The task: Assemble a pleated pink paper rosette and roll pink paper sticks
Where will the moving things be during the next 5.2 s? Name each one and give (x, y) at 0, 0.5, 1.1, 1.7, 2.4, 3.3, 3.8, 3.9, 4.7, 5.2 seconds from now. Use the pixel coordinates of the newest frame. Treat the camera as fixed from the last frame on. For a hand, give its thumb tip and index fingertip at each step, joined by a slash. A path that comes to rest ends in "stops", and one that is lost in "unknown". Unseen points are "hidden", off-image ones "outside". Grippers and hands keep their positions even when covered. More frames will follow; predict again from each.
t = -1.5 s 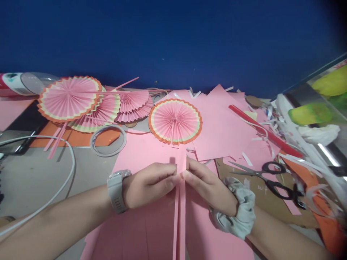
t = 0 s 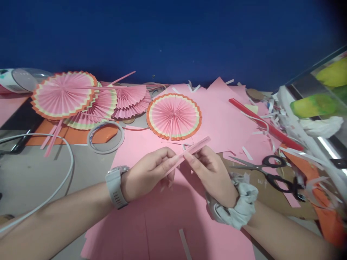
left hand: (181, 157)/(177, 167) (183, 164)/(175, 174) (181, 162)/(184, 173) (179, 161)/(182, 172) (181, 158)/(179, 173) (183, 159)/(179, 174) (184, 162)/(180, 175) (182, 160)/(181, 175) (181, 156)/(179, 173) (179, 157)/(175, 178)
right hand: (184, 154)/(184, 156) (182, 156)/(176, 159) (184, 151)/(185, 159) (183, 153)/(183, 156) (186, 150)/(185, 158) (185, 152)/(186, 158) (180, 155)/(184, 162) stops

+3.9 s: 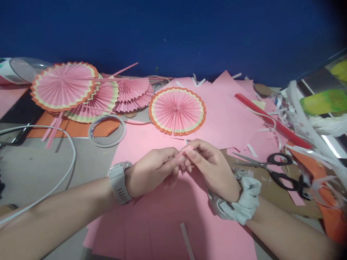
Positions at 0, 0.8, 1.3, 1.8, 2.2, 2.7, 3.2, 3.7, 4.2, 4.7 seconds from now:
long folded pink paper strip: (179, 153) (180, 152) (179, 154) (177, 154) (175, 151) (181, 156) (184, 155) (185, 156) stops
left hand: (184, 156)/(183, 171) (184, 152)/(182, 169) (182, 152)/(178, 174) (185, 154)/(179, 167) (178, 148)/(180, 166) (184, 156)/(182, 173) (184, 158)/(179, 173) (183, 160)/(179, 179) (187, 159)/(181, 175) (188, 159)/(182, 173)
right hand: (185, 150)/(185, 157) (187, 146)/(187, 157) (183, 151)/(185, 157) (185, 147)/(187, 156) (182, 148)/(184, 151) (187, 149)/(189, 161) (185, 151)/(190, 167) (186, 152)/(191, 173) (186, 151)/(191, 172) (192, 145)/(196, 166)

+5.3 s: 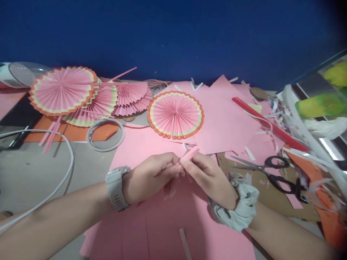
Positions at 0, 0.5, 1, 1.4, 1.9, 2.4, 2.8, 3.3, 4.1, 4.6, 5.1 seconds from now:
long folded pink paper strip: (183, 159) (183, 158) (183, 157) (186, 160) (188, 154) (196, 151) (199, 148) (202, 149) (195, 149) (201, 150) (199, 148)
left hand: (185, 163)/(179, 177) (184, 161)/(180, 177) (184, 159)/(181, 175) (184, 164)/(184, 178) (188, 170)/(181, 178) (187, 162)/(181, 178) (187, 166)/(182, 178) (187, 168)/(177, 184) (182, 164)/(181, 180) (185, 164)/(185, 178) (185, 165)/(185, 179)
right hand: (183, 156)/(190, 175) (184, 154)/(189, 174) (185, 153)/(188, 170) (187, 152)/(192, 172) (183, 155)/(188, 171) (186, 153)/(193, 175) (193, 147)/(198, 169) (194, 149)/(200, 171) (186, 153)/(190, 173) (189, 149)/(195, 170) (186, 151)/(191, 168)

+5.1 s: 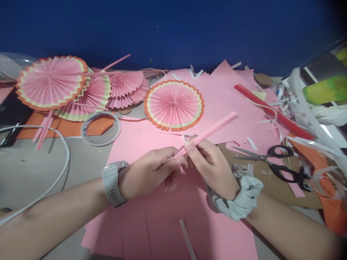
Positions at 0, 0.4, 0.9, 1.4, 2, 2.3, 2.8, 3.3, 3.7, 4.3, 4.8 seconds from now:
long folded pink paper strip: (198, 139) (198, 136) (203, 135) (205, 135) (205, 140) (206, 139) (202, 137) (201, 135) (204, 134) (214, 132) (214, 131)
left hand: (184, 157)/(184, 172) (181, 153)/(183, 171) (180, 157)/(186, 174) (185, 159)/(183, 172) (183, 158)/(179, 177) (184, 161)/(178, 179) (182, 158)/(181, 176) (178, 159)/(181, 173) (181, 158)/(182, 173) (184, 159)/(183, 172) (185, 157)/(182, 168)
right hand: (185, 143)/(190, 161) (187, 142)/(190, 160) (185, 145)/(191, 165) (184, 147)/(187, 164) (183, 149)/(186, 169) (182, 150)/(188, 169) (179, 151)/(185, 166) (181, 149)/(187, 163) (187, 144)/(188, 160) (182, 147)/(186, 161) (186, 144)/(188, 159)

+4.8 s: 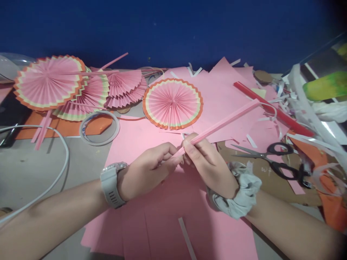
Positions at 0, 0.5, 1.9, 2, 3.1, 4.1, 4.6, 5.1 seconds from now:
long folded pink paper strip: (213, 129) (214, 127) (233, 133) (234, 134) (248, 143) (224, 146) (203, 154) (186, 170)
left hand: (183, 155)/(180, 166) (181, 155)/(178, 170) (172, 147)/(173, 170) (175, 148)/(174, 170) (161, 142)/(163, 161) (177, 156)/(171, 159) (185, 175)/(165, 184) (187, 177)/(177, 194)
right hand: (184, 142)/(186, 157) (178, 148)/(184, 162) (185, 141)/(187, 157) (185, 140)/(187, 156) (194, 140)/(205, 158) (183, 154)/(189, 167) (184, 154)/(195, 167) (182, 159)/(194, 168)

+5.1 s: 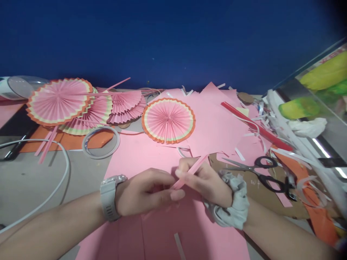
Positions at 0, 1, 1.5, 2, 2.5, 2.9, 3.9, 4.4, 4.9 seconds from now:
long folded pink paper strip: (180, 183) (161, 183) (165, 207) (172, 202) (175, 205) (173, 208) (170, 202) (175, 197) (172, 193)
left hand: (181, 190)/(172, 207) (173, 171)/(171, 196) (173, 176)/(167, 186) (170, 174)/(164, 181) (168, 171)/(164, 179) (166, 174)/(162, 182) (164, 165)/(161, 177) (163, 175)/(159, 182) (163, 174)/(162, 179)
right hand: (176, 173)/(188, 181) (185, 163)/(191, 181) (176, 173)/(185, 185) (178, 172)/(186, 180) (180, 180)/(185, 184) (179, 178)/(186, 183) (176, 182)/(182, 187) (179, 179)/(183, 183) (176, 180)/(183, 184)

